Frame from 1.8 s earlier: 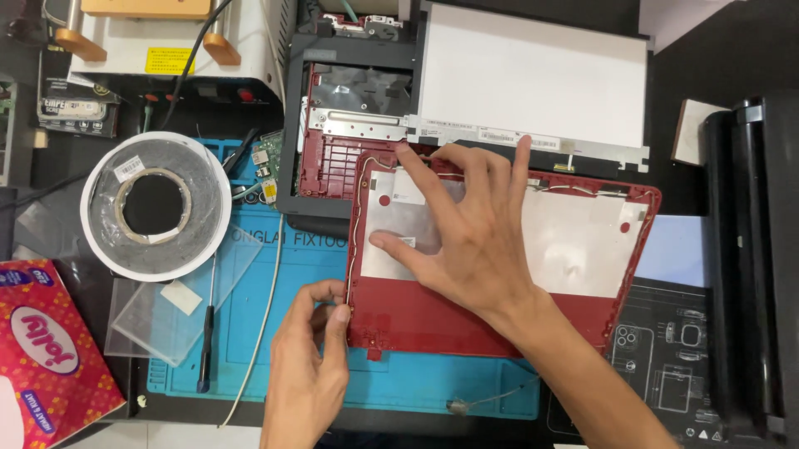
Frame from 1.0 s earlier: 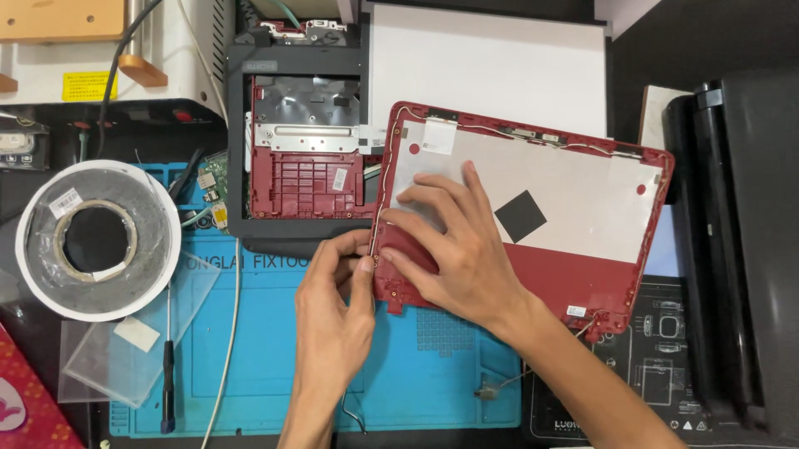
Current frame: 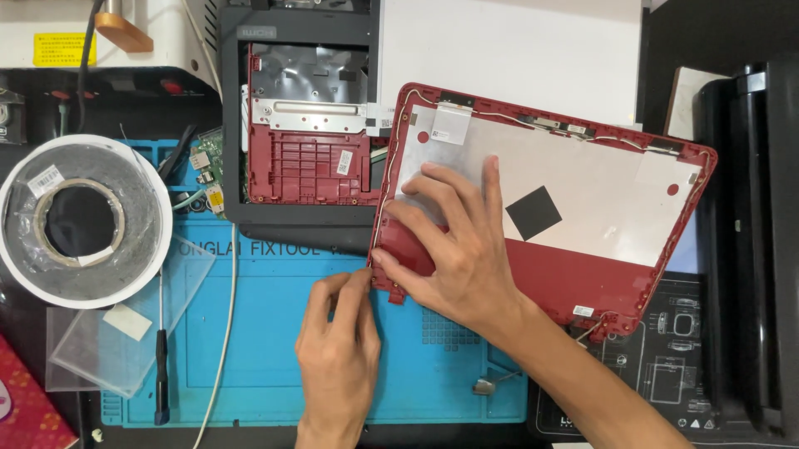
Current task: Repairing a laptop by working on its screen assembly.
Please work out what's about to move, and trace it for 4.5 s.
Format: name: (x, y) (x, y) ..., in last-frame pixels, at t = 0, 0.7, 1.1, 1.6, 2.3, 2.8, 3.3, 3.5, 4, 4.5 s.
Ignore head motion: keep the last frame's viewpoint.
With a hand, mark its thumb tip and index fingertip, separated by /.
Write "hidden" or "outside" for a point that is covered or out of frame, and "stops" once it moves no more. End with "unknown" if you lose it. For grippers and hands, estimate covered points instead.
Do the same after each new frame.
red laptop screen back cover: (534, 213) (535, 212) (533, 216) (533, 217) (532, 216) (531, 216) (527, 216) (528, 216) (527, 216) (517, 215)
thin white antenna cable: (370, 269) (371, 276) (370, 273) (372, 279) (367, 283) (364, 283) (364, 281) (366, 285) (367, 291) (360, 294)
left hand: (366, 292)/(365, 270) (369, 305)/(366, 278) (366, 278)/(355, 269) (363, 280)/(359, 273) (368, 302)/(355, 285) (363, 297)/(354, 280) (363, 310)/(360, 293) (366, 318)/(365, 289) (372, 315)/(365, 301) (345, 314)/(338, 302)
right hand: (380, 256)/(392, 213) (375, 261)/(389, 216) (374, 265)/(389, 214) (375, 265)/(389, 215) (373, 265)/(388, 215) (372, 267)/(387, 216) (371, 269)/(384, 222) stops

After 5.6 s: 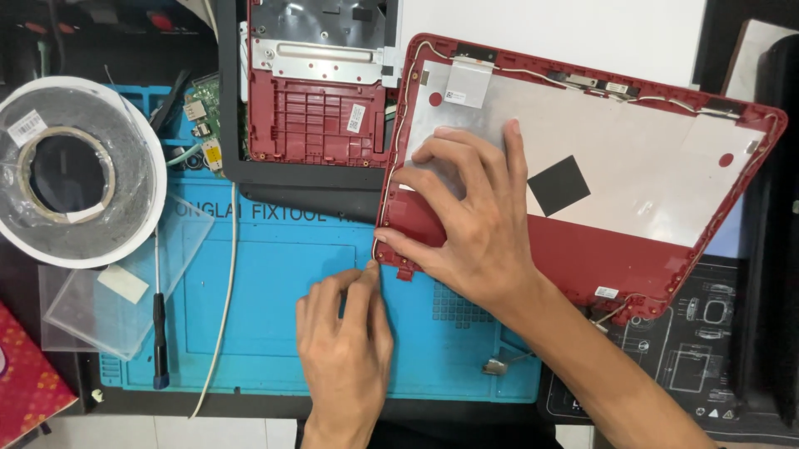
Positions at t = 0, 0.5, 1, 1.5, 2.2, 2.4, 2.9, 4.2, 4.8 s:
left hand: (375, 289)/(373, 267) (369, 298)/(372, 263) (348, 303)/(375, 263) (350, 303)/(378, 265) (369, 321)/(370, 299) (387, 292)/(367, 263) (368, 274)/(368, 259) (368, 295)/(378, 260) (367, 304)/(378, 264)
right hand: (378, 237)/(399, 181) (378, 237)/(399, 180) (397, 247)/(400, 185) (402, 265)/(393, 213) (393, 251)/(392, 217) (393, 250)/(392, 218) (392, 245)/(392, 218) (393, 247)/(389, 217) (381, 254)/(387, 221)

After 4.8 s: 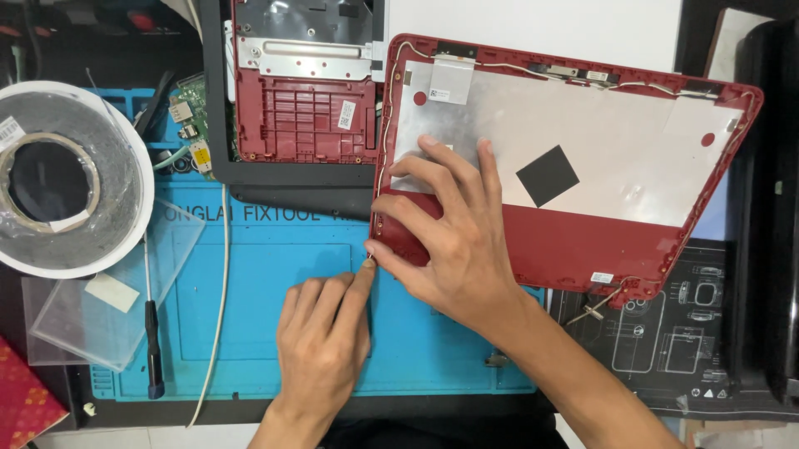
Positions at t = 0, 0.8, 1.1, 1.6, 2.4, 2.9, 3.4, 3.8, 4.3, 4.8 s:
left hand: (360, 301)/(370, 261) (365, 277)/(365, 256) (358, 294)/(369, 253) (353, 286)/(371, 255) (347, 278)/(353, 253) (361, 242)/(360, 228) (357, 251)/(356, 230) (363, 253)/(355, 240) (363, 274)/(356, 254) (355, 269)/(354, 254)
right hand: (372, 251)/(378, 217) (380, 255)/(376, 213) (379, 253)/(375, 213) (379, 245)/(377, 214) (379, 253)/(380, 211) (378, 258)/(378, 212) (389, 266)/(370, 214) stops

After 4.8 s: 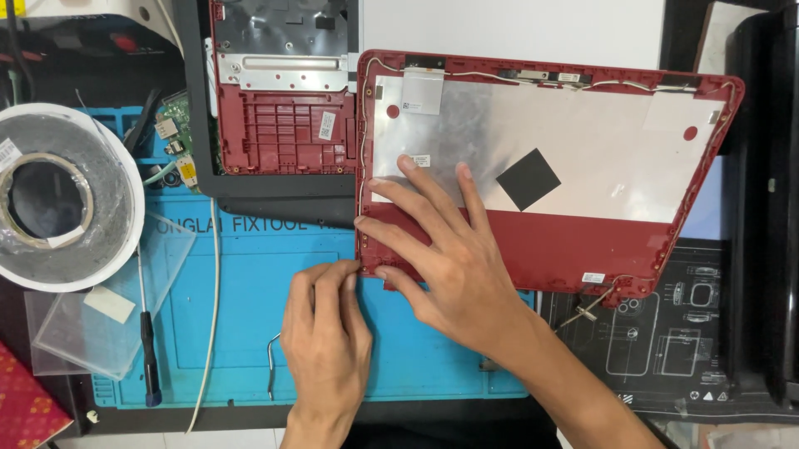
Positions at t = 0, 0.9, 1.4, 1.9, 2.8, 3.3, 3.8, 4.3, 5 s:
left hand: (350, 278)/(349, 264) (358, 277)/(352, 260) (370, 288)/(366, 264) (363, 311)/(363, 275) (365, 304)/(363, 283) (351, 311)/(348, 287) (353, 310)/(352, 284) (370, 305)/(369, 283) (355, 312)/(353, 286)
right hand: (382, 274)/(361, 227) (380, 274)/(361, 230) (384, 271)/(359, 231) (378, 264)/(361, 236) (385, 263)/(358, 241) (378, 263)/(359, 238) (380, 264)/(357, 237) (377, 264)/(359, 238) (406, 256)/(357, 238)

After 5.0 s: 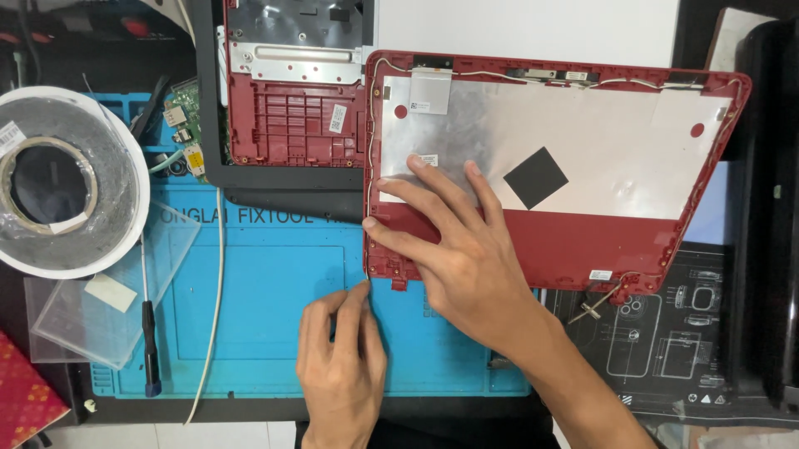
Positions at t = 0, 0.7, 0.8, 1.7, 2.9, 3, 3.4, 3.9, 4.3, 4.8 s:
thin white antenna cable: (366, 269) (379, 271) (378, 270) (375, 270) (389, 271) (390, 273) (386, 274) (388, 269) (390, 265) (392, 261)
left hand: (363, 307)/(363, 280) (374, 303)/(374, 288) (383, 302)/(382, 286) (384, 306)/(380, 293) (421, 322)/(412, 276) (419, 319)/(414, 277) (381, 305)/(375, 286) (371, 317)/(379, 266) (372, 316)/(380, 261) (369, 313)/(377, 259)
right hand: (417, 252)/(369, 232) (420, 253)/(372, 231) (425, 256)/(371, 231) (408, 256)/(380, 235) (427, 308)/(424, 283) (426, 307)/(428, 282) (427, 301)/(434, 292) (434, 278)/(434, 278) (435, 255)/(434, 257) (438, 252)/(425, 251)

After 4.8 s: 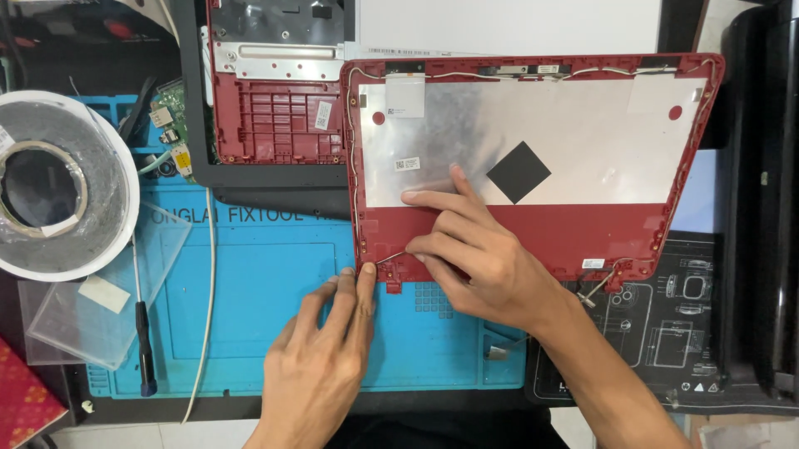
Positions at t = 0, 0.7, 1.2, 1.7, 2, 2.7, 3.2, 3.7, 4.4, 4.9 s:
left hand: (359, 315)/(363, 261) (361, 314)/(367, 262) (358, 313)/(374, 261) (342, 327)/(372, 256) (343, 328)/(372, 256) (338, 325)/(382, 250) (332, 329)/(374, 249) stops
right hand: (423, 252)/(410, 251) (414, 252)/(394, 251) (429, 253)/(400, 257) (426, 260)/(412, 259) (435, 263)/(412, 261) (432, 271)/(410, 269) (431, 265)/(416, 261) (427, 266)/(416, 266) (421, 262)/(415, 260) (405, 270)/(405, 258)

